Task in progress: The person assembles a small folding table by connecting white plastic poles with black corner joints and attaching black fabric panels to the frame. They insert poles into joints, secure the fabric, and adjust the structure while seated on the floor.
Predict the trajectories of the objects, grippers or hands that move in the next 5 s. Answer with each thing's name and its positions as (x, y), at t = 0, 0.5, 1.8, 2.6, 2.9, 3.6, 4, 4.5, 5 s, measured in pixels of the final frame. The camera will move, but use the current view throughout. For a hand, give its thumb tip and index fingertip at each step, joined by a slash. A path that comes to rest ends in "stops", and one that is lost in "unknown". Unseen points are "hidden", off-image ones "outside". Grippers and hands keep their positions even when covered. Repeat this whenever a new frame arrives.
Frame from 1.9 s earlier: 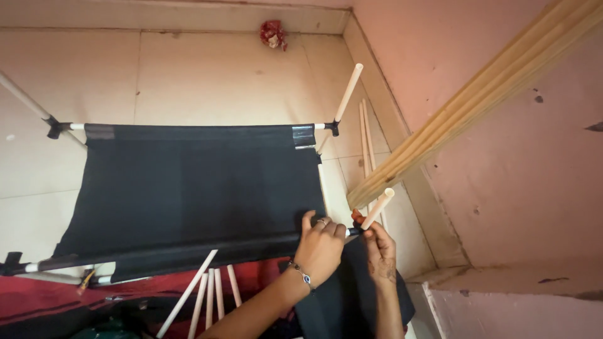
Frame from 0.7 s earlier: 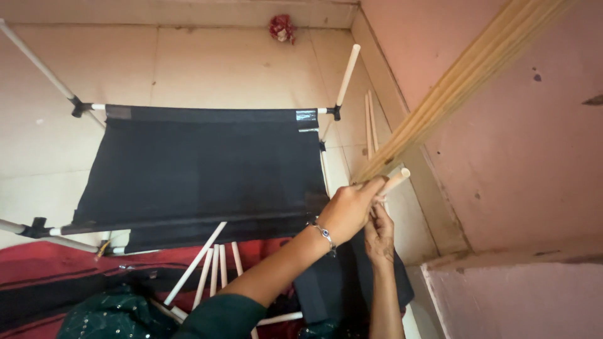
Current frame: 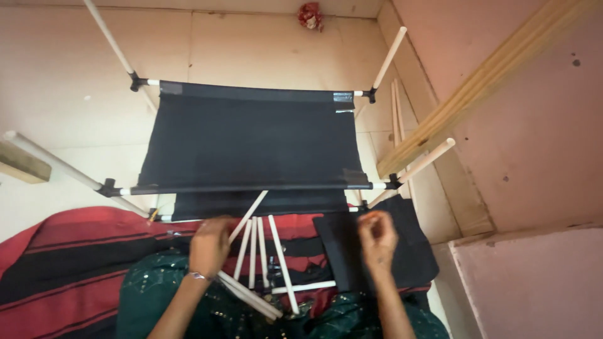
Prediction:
white plastic pole: (244, 220) (251, 219) (376, 133) (377, 133) stops
left hand: (227, 227)/(232, 221) (244, 238)/(236, 236) (376, 133)/(377, 137) (383, 135)/(378, 135) (390, 143)/(384, 144) (388, 140)/(389, 137) (386, 137)/(391, 139) (385, 136)/(391, 136) (387, 139)/(385, 136)
right hand: (367, 217)/(365, 220) (307, 250)/(307, 247) (399, 182)/(397, 174) (395, 185)/(398, 175) (393, 191)/(398, 176) stops

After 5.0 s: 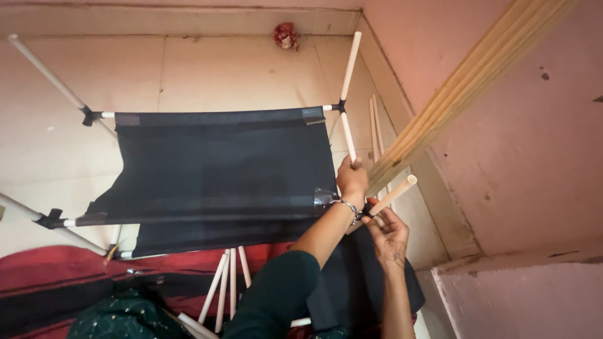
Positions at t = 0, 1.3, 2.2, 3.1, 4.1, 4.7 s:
white plastic pole: (213, 287) (213, 287) (213, 287) (107, 275) (110, 183) (91, 162)
pole frame with black fabric panels: (217, 164) (221, 161) (228, 157) stops
left hand: (359, 161)/(358, 157) (361, 168)/(363, 164) (191, 257)/(190, 255) (75, 278)/(75, 262) (24, 246)/(5, 231) (31, 207)/(26, 197)
right hand: (364, 220)/(371, 202) (364, 218)/(373, 203) (247, 298)/(258, 292) (189, 269)/(191, 267) (87, 198)/(87, 203) (79, 169)/(74, 178)

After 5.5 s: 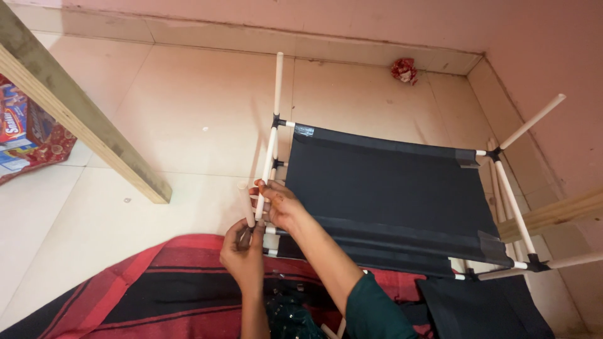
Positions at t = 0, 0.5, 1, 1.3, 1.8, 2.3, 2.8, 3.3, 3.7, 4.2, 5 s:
left hand: (259, 222)/(250, 217) (256, 224)/(247, 218) (258, 225)/(248, 219) (259, 225)/(249, 219) (259, 228)/(249, 218) (259, 227)/(248, 217) (261, 228)/(250, 219) (261, 226)/(251, 217) (262, 224)/(251, 218) (385, 312)/(381, 304) outside/(458, 337)
right hand: (260, 184)/(256, 184) (255, 200)/(251, 198) (258, 194)/(255, 192) (256, 194)/(253, 192) (254, 189)/(252, 196) (256, 193)/(253, 197) (255, 197)/(253, 201) (262, 205)/(257, 200) (351, 243)/(337, 236) outside outside/(453, 325)

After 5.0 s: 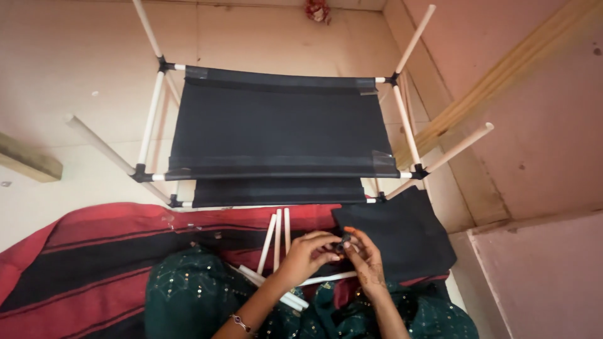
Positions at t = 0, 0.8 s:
black corner joint: (342, 245) (528, 135)
left hand: (336, 258)/(339, 239) (456, 164)/(450, 143)
right hand: (346, 245)/(345, 232) (519, 145)/(527, 132)

